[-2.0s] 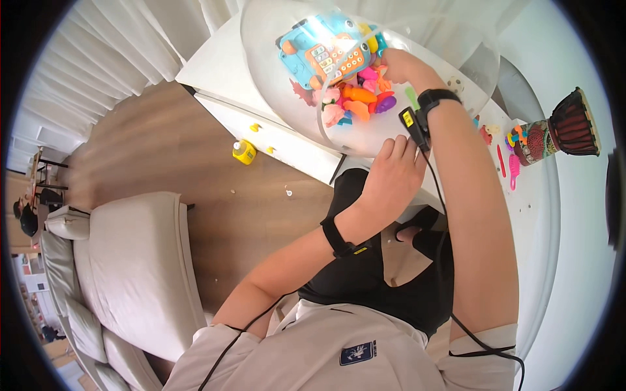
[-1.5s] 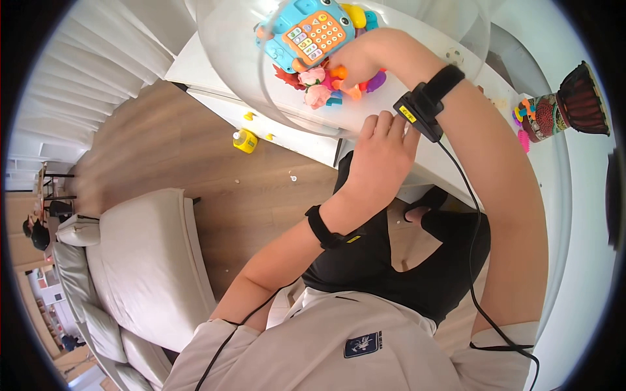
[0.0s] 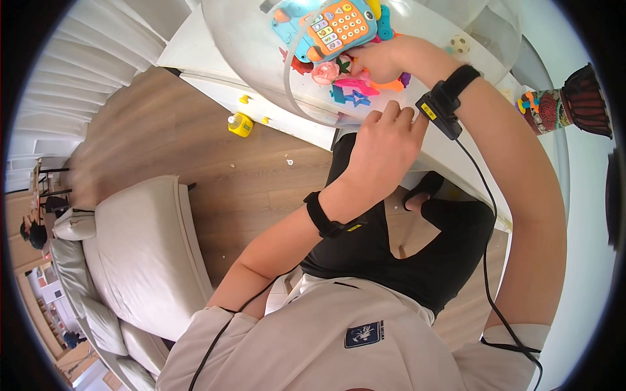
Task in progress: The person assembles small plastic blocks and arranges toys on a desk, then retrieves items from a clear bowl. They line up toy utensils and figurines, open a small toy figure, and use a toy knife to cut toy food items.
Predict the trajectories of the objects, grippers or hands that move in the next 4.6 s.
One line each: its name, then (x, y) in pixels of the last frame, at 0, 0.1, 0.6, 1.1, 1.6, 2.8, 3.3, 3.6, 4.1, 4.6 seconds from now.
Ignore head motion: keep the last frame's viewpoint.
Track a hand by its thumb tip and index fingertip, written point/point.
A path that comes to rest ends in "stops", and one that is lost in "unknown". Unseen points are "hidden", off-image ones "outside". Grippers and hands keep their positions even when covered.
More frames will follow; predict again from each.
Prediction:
large clear plastic bowl: (357, 41) (359, 41) (356, 39) (358, 42) (346, 38) (357, 30) (361, 34) (346, 34) (336, 32) (343, 33)
blue toy telephone car: (326, 25) (326, 25) (326, 25) (326, 25) (326, 25) outside outside (289, 9) (278, 29) (295, 41)
left hand: (399, 140)/(414, 120) (398, 140)/(413, 120) (403, 137)/(418, 110) (400, 142)/(416, 115) (395, 137)/(416, 106) (396, 137)/(412, 121) (395, 142)/(400, 134) (391, 143)/(396, 128) (391, 136)/(408, 111) (395, 133)/(399, 109)
right hand: (376, 79)/(357, 77) (375, 78)/(359, 75) (365, 86)/(384, 82) (371, 73)/(378, 74) (345, 66)/(365, 48) outside outside (289, 7)/(297, 10) (336, 62)/(326, 35) (339, 37)/(335, 27)

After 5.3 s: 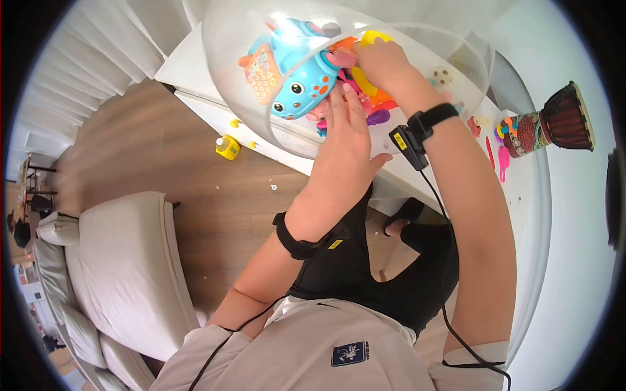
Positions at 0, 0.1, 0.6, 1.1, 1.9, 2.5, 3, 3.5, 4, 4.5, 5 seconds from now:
large clear plastic bowl: (347, 68) (346, 69) (340, 70) (343, 70) (341, 76) (342, 76) (343, 73) (342, 75) (348, 75) (346, 74) (335, 47)
left hand: (387, 157)/(348, 87) (385, 156)/(346, 83) (378, 157)/(338, 84) (378, 157)/(343, 89) (376, 158)/(351, 95) (376, 158)/(353, 98) (378, 155)/(352, 90) (377, 157)/(352, 96) (378, 157)/(358, 101) (378, 160)/(355, 102) (372, 143)/(375, 124)
right hand: (358, 66)/(354, 53) (352, 67)/(342, 53) (356, 65)/(345, 53) (364, 61)/(358, 55) (347, 70)/(341, 63) (351, 71)/(349, 65) (366, 61)/(363, 55) (359, 64)/(361, 60) (359, 82)/(352, 67) (358, 65)/(356, 56) (344, 70)/(342, 62)

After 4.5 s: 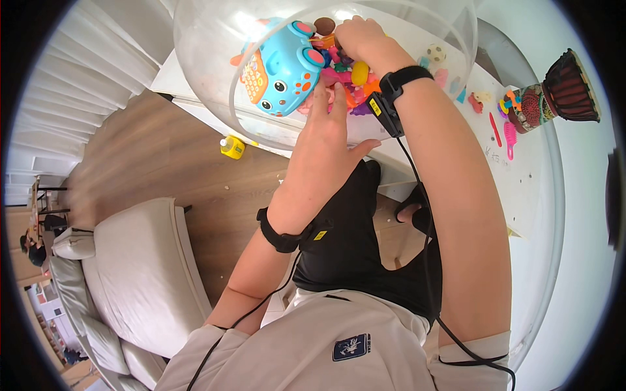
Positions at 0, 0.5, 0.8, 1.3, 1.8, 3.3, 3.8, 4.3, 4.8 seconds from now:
large clear plastic bowl: (326, 61) (307, 36) (302, 26) (317, 44) (316, 39) (337, 14) (339, 12) (337, 14) (301, 29)
red toy knife: (495, 129) (495, 129) (495, 129) (495, 129) (495, 129) hidden hidden (505, 128) (508, 126)
left hand: (371, 145)/(339, 88) (360, 128)/(360, 108) (360, 119)/(360, 109) (370, 133)/(366, 128) (365, 133)/(367, 124) (355, 115)/(358, 108) (359, 116)/(361, 111) stops
right hand: (345, 51)/(342, 43) (324, 57)/(321, 50) (351, 45)/(345, 40) (349, 80)/(344, 65) (344, 67)/(345, 61) (490, 119)/(494, 116) (497, 120)/(498, 115) (503, 131)/(507, 126) (509, 126)/(510, 128)

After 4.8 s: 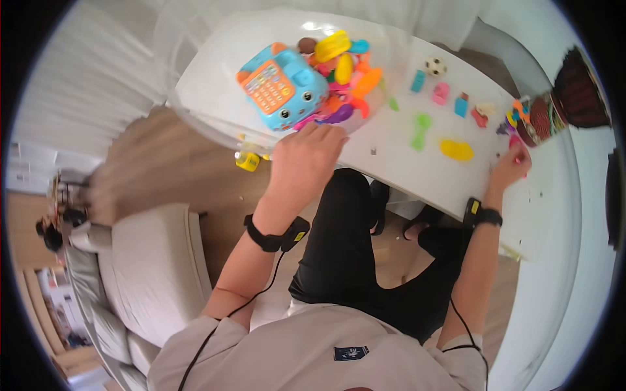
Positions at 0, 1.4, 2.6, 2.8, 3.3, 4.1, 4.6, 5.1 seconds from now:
large clear plastic bowl: (282, 61) (310, 83) (307, 88) (305, 87) (300, 85) stops
left hand: (341, 143)/(338, 137) (343, 156)/(325, 134) (345, 158)/(320, 130) (344, 157)/(319, 130) (344, 155)/(318, 133) stops
right hand: (515, 143)/(517, 145) (300, 63)/(312, 76) (334, 92)/(334, 90) (328, 88)/(331, 87) (326, 99)/(323, 83) (315, 80)/(308, 92) (320, 83)/(305, 83) (321, 84)/(305, 87)

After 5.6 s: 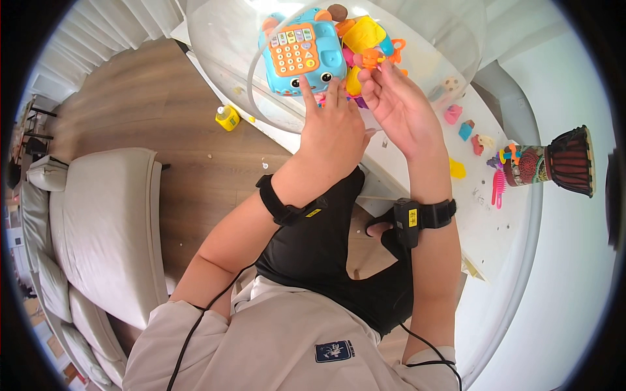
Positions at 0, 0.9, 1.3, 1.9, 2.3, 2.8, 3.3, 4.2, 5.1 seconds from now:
large clear plastic bowl: (335, 51) (322, 51) (327, 51) (325, 50) (324, 50) (323, 52) (332, 53) (340, 55) (341, 59)
orange animal figurine: (370, 60) (389, 71) (392, 80) (376, 76) (365, 64) (385, 59) hidden hidden hidden
left hand: (363, 132)/(348, 104) (358, 125)/(364, 95) (365, 126)/(354, 108) (365, 127)/(358, 97) (361, 127)/(364, 97) (361, 130)/(334, 125) (348, 139)/(336, 120) (344, 144)/(339, 97) (331, 129)/(324, 114)
right hand: (390, 65)/(367, 55) (404, 74)/(379, 68) (410, 82)/(379, 69) (379, 97)/(371, 56) (367, 94)/(371, 48) (375, 63)/(384, 54) (344, 119)/(336, 109) (360, 116)/(356, 105) (380, 114)/(368, 103)

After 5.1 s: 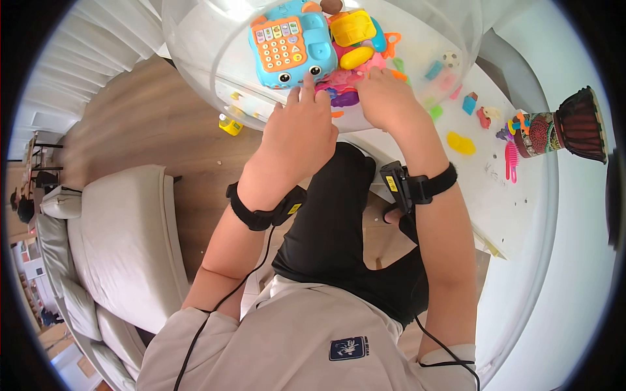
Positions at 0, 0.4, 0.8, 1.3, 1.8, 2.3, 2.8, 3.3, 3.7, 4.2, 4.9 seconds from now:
large clear plastic bowl: (321, 49) (332, 51) (331, 52) (335, 46) (339, 52) (340, 49) (334, 49) (332, 49) (324, 47) (316, 46) (317, 48)
small pink toy: hidden hidden hidden hidden (365, 73) (359, 69) (365, 65) (340, 74) (335, 74) (343, 72) hidden
left hand: (323, 121)/(313, 108) (322, 123)/(310, 103) (326, 118)/(313, 100) (314, 118)/(304, 99) (316, 125)/(308, 105) (324, 126)/(312, 102) (325, 123)/(314, 106) (324, 122)/(313, 103) (324, 121)/(313, 104) (326, 115)/(314, 93) (331, 120)/(318, 109)
right hand: (373, 98)/(360, 89) (371, 97)/(369, 93) (376, 97)/(372, 90) (365, 107)/(355, 100) (356, 82)/(363, 71) (355, 59)/(361, 58) (362, 98)/(371, 71) (332, 93)/(343, 65) (330, 88)/(338, 62) (341, 84)/(347, 66) (343, 77)/(344, 70)

